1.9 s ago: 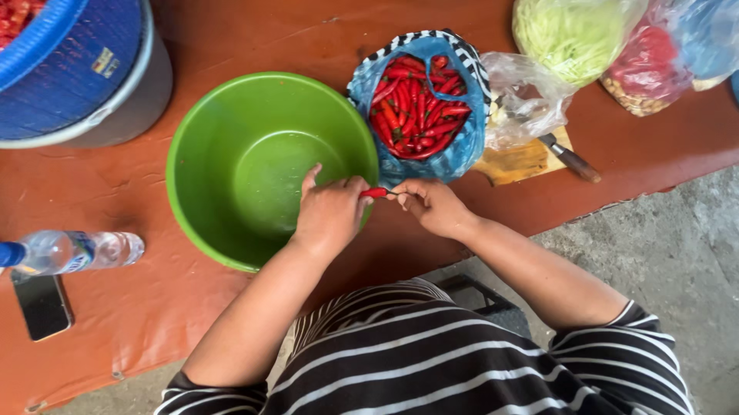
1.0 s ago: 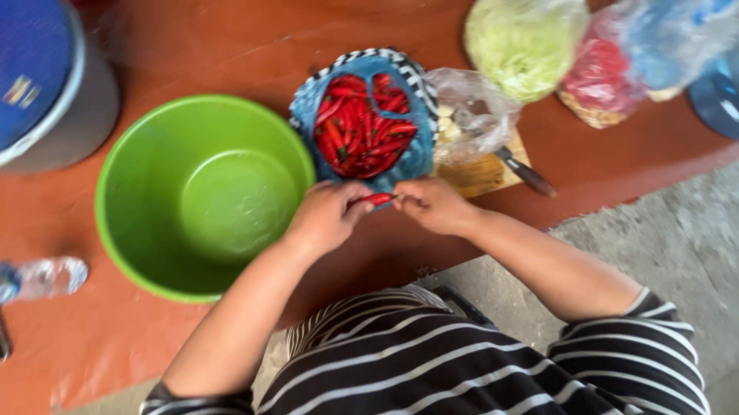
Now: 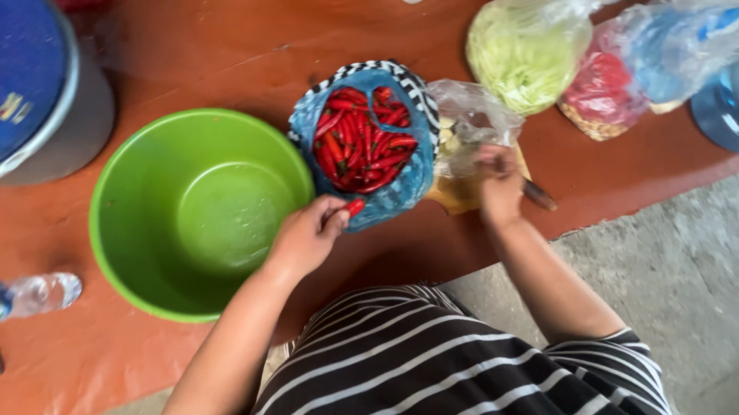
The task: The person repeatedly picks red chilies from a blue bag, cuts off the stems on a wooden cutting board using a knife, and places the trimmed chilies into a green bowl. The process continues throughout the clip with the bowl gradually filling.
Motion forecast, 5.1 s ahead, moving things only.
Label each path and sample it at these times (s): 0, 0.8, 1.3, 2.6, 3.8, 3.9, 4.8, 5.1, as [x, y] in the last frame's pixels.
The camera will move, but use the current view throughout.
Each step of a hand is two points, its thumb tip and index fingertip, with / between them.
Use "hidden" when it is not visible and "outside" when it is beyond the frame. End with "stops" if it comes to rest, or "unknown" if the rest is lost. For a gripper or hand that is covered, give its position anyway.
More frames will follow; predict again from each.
kitchen knife: [528, 188] [510, 170] [507, 169] [467, 225] [420, 262] [419, 264] [412, 263] [420, 265]
wooden cutting board: [471, 187] [471, 187] [472, 184] [392, 229] stops
red chili: [352, 209] [398, 212] [395, 185] [360, 225] [365, 219] stops
left hand: [344, 216]/[343, 208] [396, 214]/[394, 221] [393, 191]/[388, 189] [359, 236]/[353, 230] [369, 228]/[364, 220] stops
right hand: [481, 159]/[481, 152] [507, 192]/[533, 171] [499, 195]/[530, 172] [486, 255]/[483, 238] [441, 267]/[437, 263] [440, 268]/[435, 261] [429, 266]/[421, 257] [443, 271]/[434, 261]

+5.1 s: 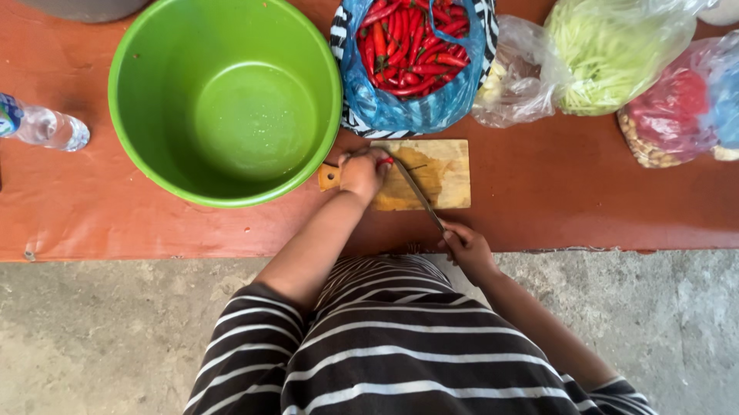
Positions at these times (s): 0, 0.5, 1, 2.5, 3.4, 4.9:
red chili: [386, 161] [289, 119] [236, 109] stops
red chili: hidden hidden hidden [390, 162] [394, 163] [255, 114]
left hand: [387, 163]/[386, 159] [294, 121]/[288, 112] [416, 82]/[419, 75] [390, 167]/[390, 156] [391, 167]/[392, 161] [387, 89]/[383, 71]
right hand: [445, 233]/[440, 223] [450, 230]/[443, 216] [452, 227]/[445, 214] [459, 239]/[454, 226] [443, 241]/[438, 226] [450, 230]/[441, 218]

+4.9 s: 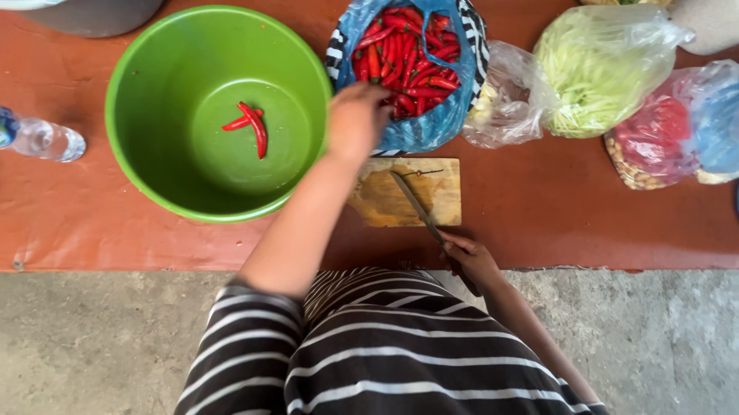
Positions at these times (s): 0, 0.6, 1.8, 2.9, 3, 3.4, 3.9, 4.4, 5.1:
kitchen knife: [430, 225] [435, 224] [434, 230] [428, 228] [425, 223] [438, 225] [447, 217] [442, 213] [446, 210]
red chili: hidden hidden [391, 183] [389, 185] [389, 184] [397, 185] [248, 143] stops
left hand: [387, 110]/[384, 94] [415, 91]/[419, 82] [388, 188]/[388, 180] [391, 187]/[391, 183] [390, 187]/[391, 183] [396, 191]/[397, 181] [302, 112]/[288, 101] [373, 64]/[378, 58] [370, 85]/[379, 87]
right hand: [447, 244]/[438, 233] [453, 248]/[444, 235] [447, 251]/[442, 238] [442, 250]/[437, 237] [437, 245]/[432, 233] [455, 246]/[449, 236] [463, 236]/[462, 237] [462, 233]/[461, 235] [465, 226]/[465, 227]

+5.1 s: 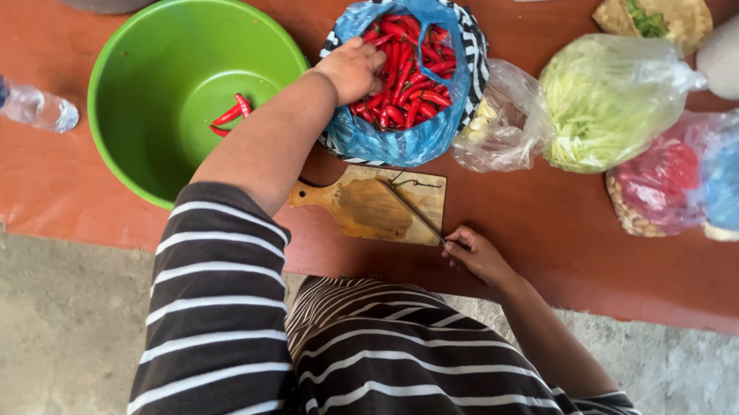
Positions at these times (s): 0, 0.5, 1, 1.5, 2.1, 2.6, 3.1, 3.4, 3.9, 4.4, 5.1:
kitchen knife: [430, 227] [426, 226] [423, 237] [432, 251] [421, 240] [416, 239] [417, 239] [412, 237] [413, 238] [420, 243] [421, 240]
red chili: hidden hidden hidden hidden [378, 183] [380, 182] [378, 183] [379, 185] [381, 185] [305, 121] [207, 126]
left hand: [364, 92]/[374, 94] [376, 89]/[382, 93] [404, 126]/[411, 120] [396, 179]/[397, 169] [379, 195]/[376, 179] [377, 190]/[376, 178] [378, 187]/[377, 182] [378, 188]/[377, 183] [378, 187]/[376, 184] [289, 141]/[284, 138] [365, 75]/[374, 67]
right hand: [447, 246]/[447, 246] [437, 248]/[437, 247] [428, 262]/[430, 253] [447, 269]/[440, 264] [432, 259]/[429, 255] [429, 263]/[427, 259] [428, 262]/[426, 260] [421, 257]/[420, 258] [422, 258]/[422, 260] [432, 258]/[432, 263] [430, 269]/[433, 262]

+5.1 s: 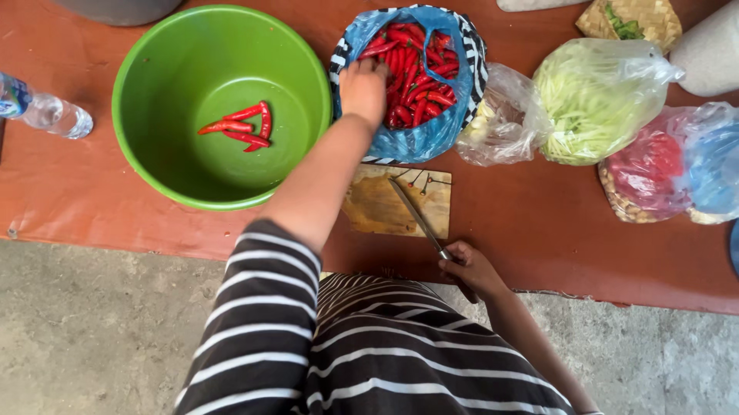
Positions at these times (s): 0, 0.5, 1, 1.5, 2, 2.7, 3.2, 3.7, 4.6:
kitchen knife: [432, 236] [434, 237] [440, 244] [446, 244] [426, 240] [421, 235] [425, 229] [413, 212] [411, 213]
small red chili: hidden hidden hidden hidden [380, 192] [379, 195] [372, 188] [344, 166] [289, 124]
left hand: [379, 79]/[386, 71] [385, 68]/[389, 63] [380, 152]/[385, 149] [383, 193]/[381, 178] [381, 196]/[379, 191] [380, 194]/[381, 190] [373, 187]/[372, 182] [280, 119]/[270, 110] [386, 32]/[385, 34]
right hand: [442, 264]/[445, 257] [445, 264]/[447, 257] [450, 266]/[449, 261] [454, 267]/[456, 261] [440, 260]/[440, 260] [432, 251]/[432, 256] [436, 241]/[438, 245] [428, 223]/[430, 226] [424, 225]/[427, 227]

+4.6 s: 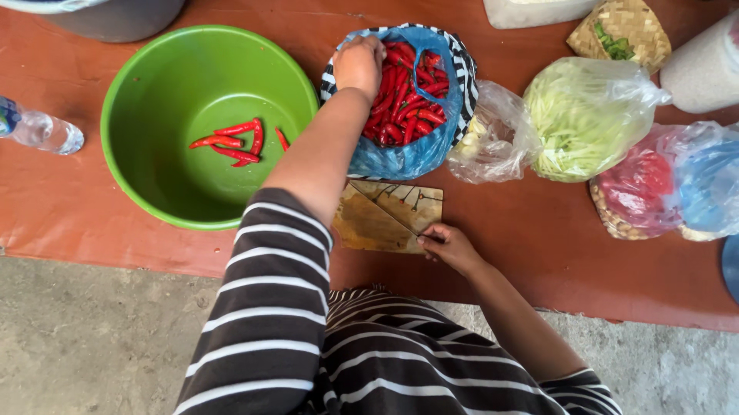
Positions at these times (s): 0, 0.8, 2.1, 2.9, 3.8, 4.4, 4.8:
kitchen knife: [406, 228] [423, 242] [417, 250] [400, 233] [417, 244] stops
red chili: hidden [338, 196] [361, 202] [358, 202] [306, 157] [257, 152] [257, 152]
left hand: [380, 49]/[379, 50] [374, 202]/[375, 194] [364, 205]/[362, 199] [364, 205]/[361, 199] [307, 161]/[302, 158] [373, 127]/[375, 118] [354, 68]/[356, 68]
right hand: [420, 241]/[422, 243] [436, 255]/[435, 259] [430, 265]/[430, 267] [411, 246]/[413, 249] [431, 255]/[431, 260] stops

